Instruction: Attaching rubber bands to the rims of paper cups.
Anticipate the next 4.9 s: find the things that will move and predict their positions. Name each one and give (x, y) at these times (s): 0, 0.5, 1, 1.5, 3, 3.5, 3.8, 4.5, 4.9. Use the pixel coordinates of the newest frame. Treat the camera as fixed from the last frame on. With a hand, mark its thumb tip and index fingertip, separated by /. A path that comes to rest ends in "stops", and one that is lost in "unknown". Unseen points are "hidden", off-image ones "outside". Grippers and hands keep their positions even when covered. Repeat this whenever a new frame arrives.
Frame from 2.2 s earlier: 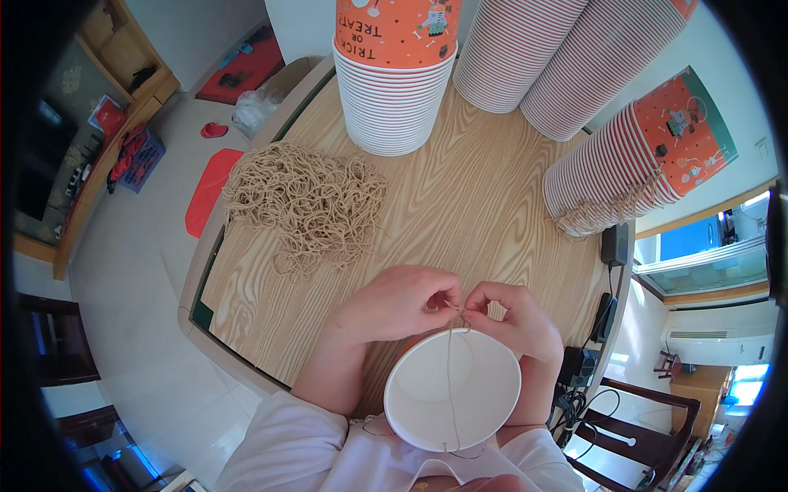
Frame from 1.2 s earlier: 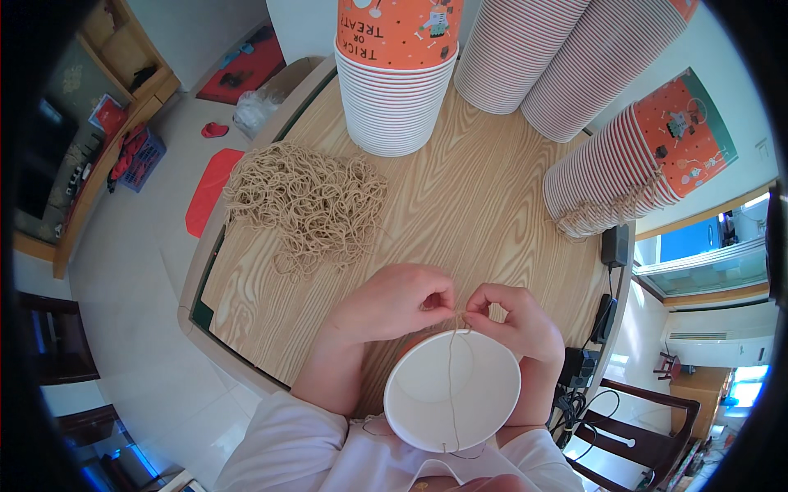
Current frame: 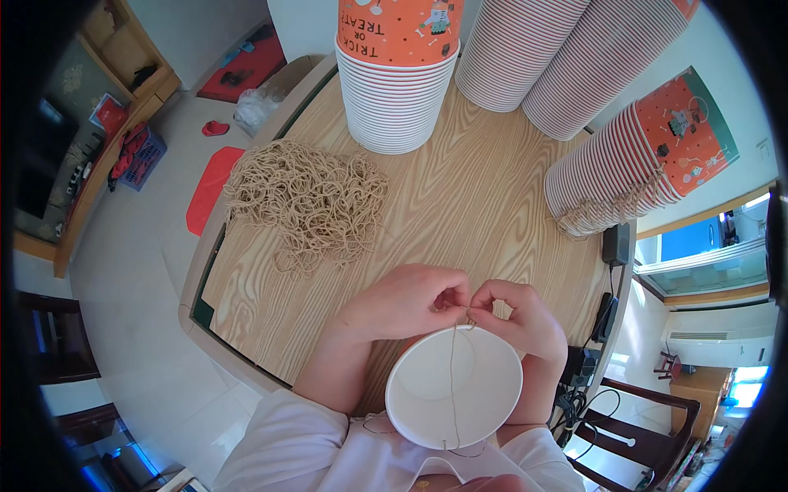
left hand: (457, 315)/(458, 304) (447, 311)/(440, 303) (463, 315)/(454, 309) (459, 305)/(451, 299) (462, 310)/(458, 295) (459, 313)/(467, 309) (461, 320)/(463, 316) (462, 317)/(462, 313) (455, 311)/(453, 305)

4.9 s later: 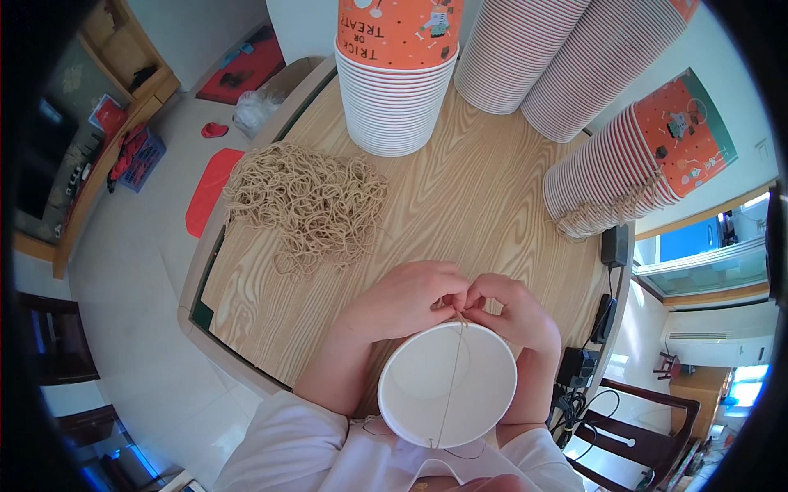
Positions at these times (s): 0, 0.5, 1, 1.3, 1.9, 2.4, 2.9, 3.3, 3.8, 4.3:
tan string handle: (457, 359) (456, 359) (448, 358) (447, 362) (455, 362) (450, 360) (451, 358) (451, 358) (437, 358) (451, 359)
left hand: (455, 313)/(453, 307) (453, 311)/(452, 305) (444, 307)/(437, 301) (448, 319)/(451, 305) (452, 315)/(451, 306) (446, 311)/(442, 303) (454, 303)/(450, 293) (453, 300)/(450, 292) (452, 313)/(457, 297) (447, 315)/(450, 304)

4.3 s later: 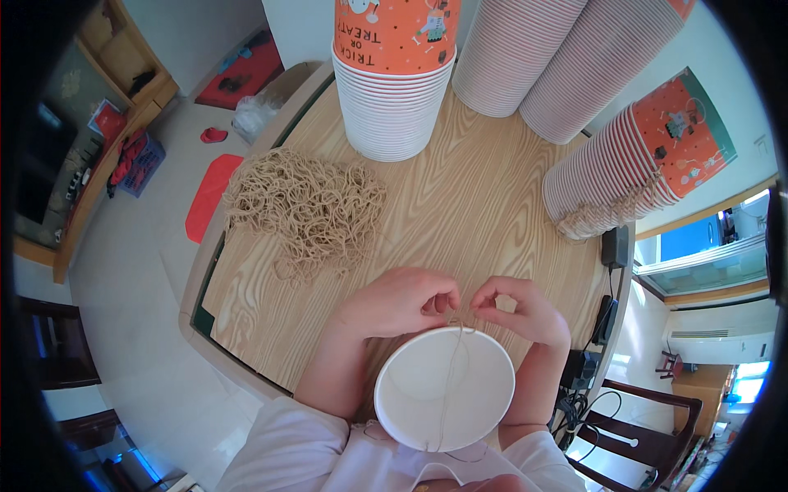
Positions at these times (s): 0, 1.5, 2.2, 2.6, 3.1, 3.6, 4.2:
tan string handle: (452, 363) (448, 356) (449, 355) (446, 356) (440, 359) (436, 361) (443, 371)
left hand: (447, 319)/(450, 308) (449, 293)/(446, 284) (449, 292)/(445, 284) (448, 292)/(445, 284) (444, 290)/(441, 282) (441, 292)/(439, 285) (459, 292)/(452, 283)
right hand: (478, 314)/(475, 306) (473, 322)/(468, 312) (468, 324)/(463, 319) unknown

